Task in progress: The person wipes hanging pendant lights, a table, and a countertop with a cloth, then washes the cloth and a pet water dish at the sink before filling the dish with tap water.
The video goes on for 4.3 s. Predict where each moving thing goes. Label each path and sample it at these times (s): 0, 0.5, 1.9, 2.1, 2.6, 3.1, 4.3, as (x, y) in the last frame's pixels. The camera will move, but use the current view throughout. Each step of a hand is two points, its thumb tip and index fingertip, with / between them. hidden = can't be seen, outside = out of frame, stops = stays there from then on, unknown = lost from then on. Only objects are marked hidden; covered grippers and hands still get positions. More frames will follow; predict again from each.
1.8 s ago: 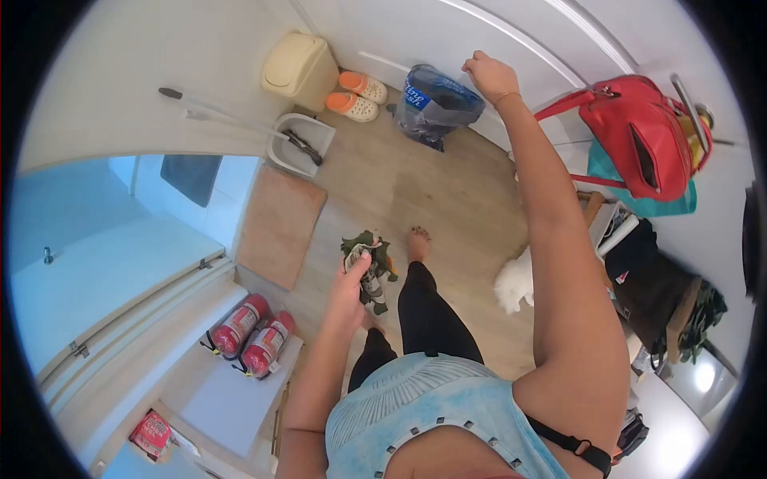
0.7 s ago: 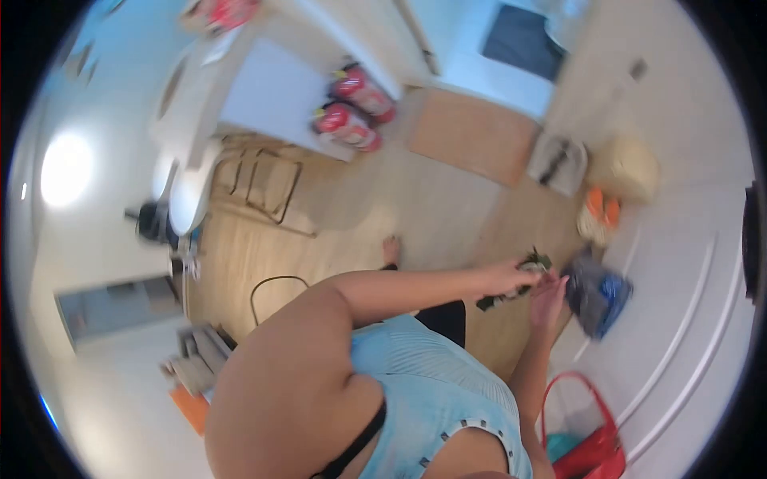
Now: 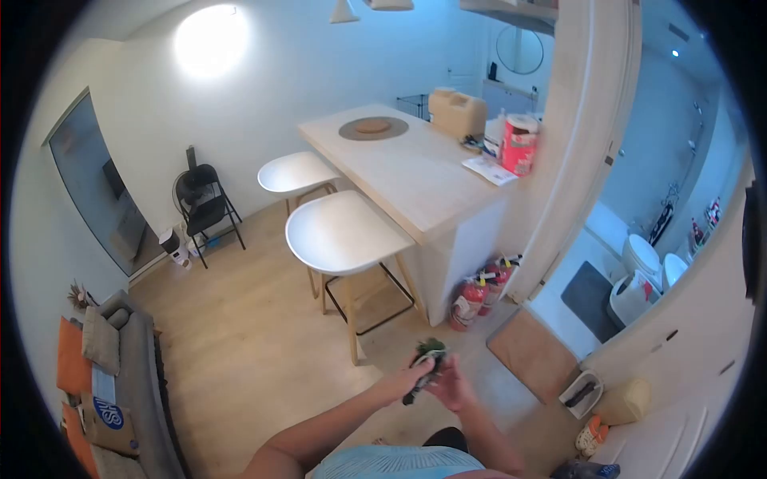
orange and dark green cloth: (425, 365) (290, 269) (332, 148) (400, 147) (519, 100) (528, 34) (492, 17)
left hand: (433, 361)/(433, 352) (292, 294)/(298, 277) (279, 152)/(286, 151) (340, 128)/(349, 130) (454, 40)/(464, 46) outside/(493, 3) outside
right hand: (455, 357)/(430, 356) (306, 258)/(286, 260) (339, 142)/(341, 133) (415, 139)/(414, 127) (527, 85)/(524, 82) (525, 23)/(521, 23) outside

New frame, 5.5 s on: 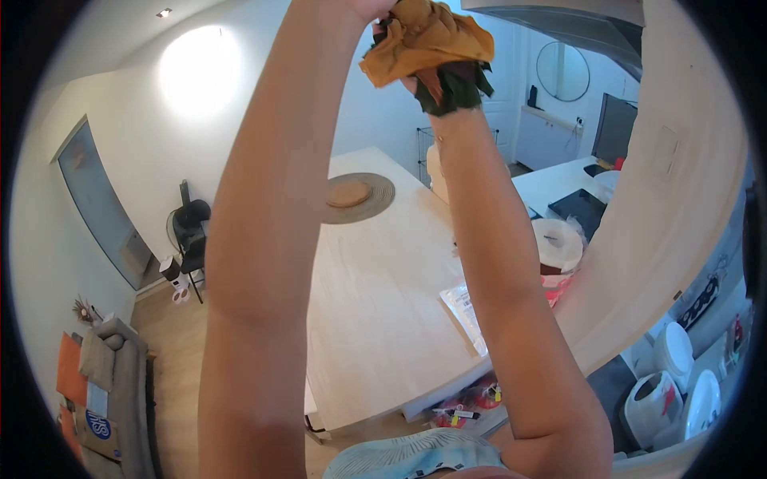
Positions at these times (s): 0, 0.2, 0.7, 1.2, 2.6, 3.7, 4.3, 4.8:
orange and dark green cloth: (428, 53) (419, 127) (202, 353) (174, 369) hidden (207, 253) (221, 278) (248, 226)
white bar stool: (250, 250) (250, 250) (250, 250) (250, 250) (250, 250) (252, 246) (233, 246) (228, 240)
left hand: outside outside (194, 382)/(186, 362) (152, 368)/(157, 364) (127, 191)/(127, 172) (235, 245)/(236, 240) (214, 234)/(218, 231) (210, 227)/(210, 223)
right hand: outside (449, 82)/(389, 73) (212, 324)/(206, 333) (174, 360)/(175, 359) (123, 217)/(131, 201) (204, 243)/(217, 246) (222, 267)/(233, 274) (248, 218)/(259, 220)

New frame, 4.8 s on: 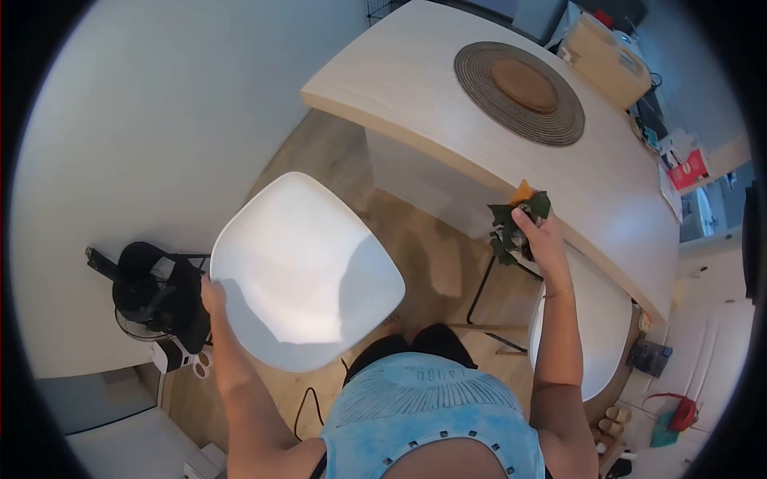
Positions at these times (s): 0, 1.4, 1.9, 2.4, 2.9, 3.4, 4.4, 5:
orange and dark green cloth: (518, 224) (522, 174) (542, 165) (538, 175) (533, 184) (537, 170) hidden hidden
white bar stool: (306, 272) (317, 224) (319, 173) (319, 173) hidden hidden hidden hidden
left hand: (218, 279)/(209, 272) (328, 201)/(303, 170) (358, 58)/(334, 51) (357, 63)/(334, 55) (358, 63)/(333, 55) (352, 66)/(330, 58) unknown
right hand: (517, 210)/(520, 196) (524, 186)/(532, 173) (546, 163)/(556, 159) (545, 179)/(553, 172) (539, 187)/(550, 182) (542, 174)/(554, 167) unknown

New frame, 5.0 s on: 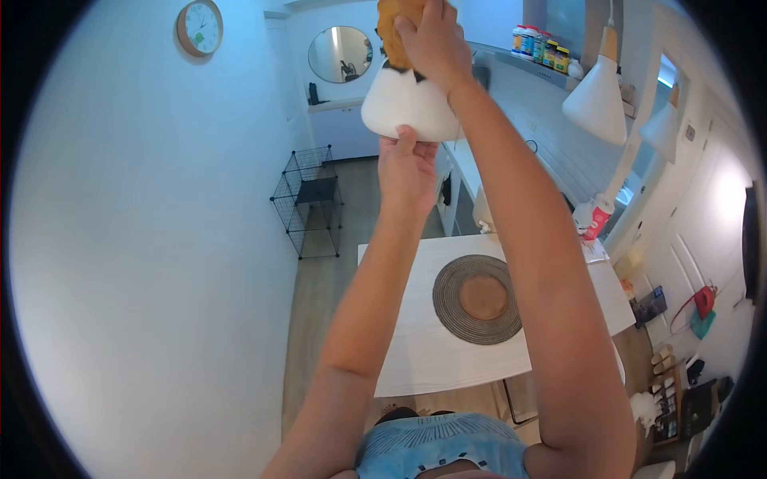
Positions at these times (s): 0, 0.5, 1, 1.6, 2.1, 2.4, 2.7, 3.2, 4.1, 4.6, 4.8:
orange and dark green cloth: (401, 36) (406, 53) (439, 125) (495, 148) (400, 99) (393, 52) (446, 99) (454, 146) (434, 52) (392, 138) (451, 131)
white cone pendant light: (410, 98) (407, 100) (410, 81) (412, 90) (418, 63) (408, 99) (427, 63) (411, 90) (414, 102) (400, 72) (402, 90)
left hand: (401, 123)/(406, 115) (405, 124)/(406, 116) (366, 127)/(388, 113) (353, 121)/(377, 112) (359, 125)/(381, 115) (356, 127)/(383, 118) (358, 127)/(381, 118) (358, 126)/(388, 118) (350, 127)/(368, 121) (340, 124)/(361, 113) (338, 123)/(361, 112)
right hand: (404, 18)/outside (408, 35)/(436, 13) (446, 140)/(426, 122) (502, 148)/(497, 126) (391, 122)/(386, 106) (407, 46)/(404, 31) (379, 129)/(375, 115) (460, 140)/(456, 120) outside (397, 163)/(386, 131) (453, 133)/(446, 118)

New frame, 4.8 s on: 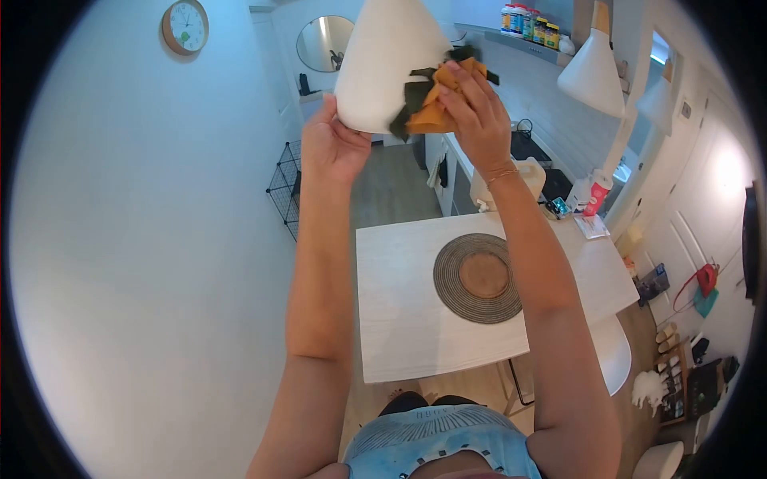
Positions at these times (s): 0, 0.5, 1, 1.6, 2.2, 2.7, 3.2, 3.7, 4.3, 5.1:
orange and dark green cloth: (439, 96) (450, 121) (369, 54) (412, 22) (487, 79) (432, 96) (436, 106) (448, 101) (456, 99) outside
white cone pendant light: (389, 66) (378, 71) (362, 90) (397, 79) (405, 79) (390, 65) (403, 61) (402, 55) (406, 59) (402, 65)
left hand: (324, 98)/(348, 86) (312, 106)/(337, 90) (314, 99)/(337, 84) (321, 107)/(343, 95) (331, 103)/(355, 91) (350, 113)/(384, 100) (381, 115)/(406, 98) (404, 110)/(419, 98) (340, 113)/(368, 94) (410, 108)/(417, 93)
right hand: (441, 100)/(432, 83) (462, 127)/(448, 110) (384, 46)/(382, 19) outside (492, 70)/(473, 51) (433, 106)/(427, 83) (443, 106)/(434, 91) (446, 103)/(438, 84) (449, 105)/(444, 86) outside

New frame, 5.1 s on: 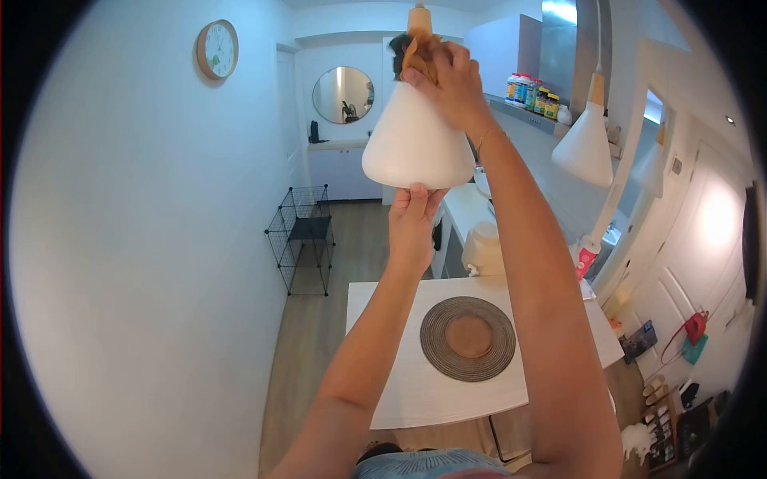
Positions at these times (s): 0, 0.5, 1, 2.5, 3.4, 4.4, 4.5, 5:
orange and dark green cloth: (416, 56) (456, 173) (443, 174) (527, 395) (651, 216) (609, 191) (602, 188) (619, 193)
white cone pendant light: (416, 137) (397, 130) (415, 130) stops
white cone pendant light: (585, 147) (585, 147) (585, 147) (585, 147) (582, 149) (578, 154) (559, 157) (579, 147)
left hand: (419, 180)/(426, 166) (410, 179)/(417, 165) (394, 181)/(403, 167) (531, 270)/(537, 270) (578, 170)/(578, 168) (561, 161)/(569, 162) (549, 159)/(558, 159) (570, 157)/(574, 157)
right hand: (410, 71)/(432, 43) (463, 176)/(468, 154) (440, 195)/(433, 180) (539, 396)/(537, 388) (657, 210)/(664, 203) (607, 196)/(616, 190) (603, 193)/(612, 185) (614, 195)/(626, 185)

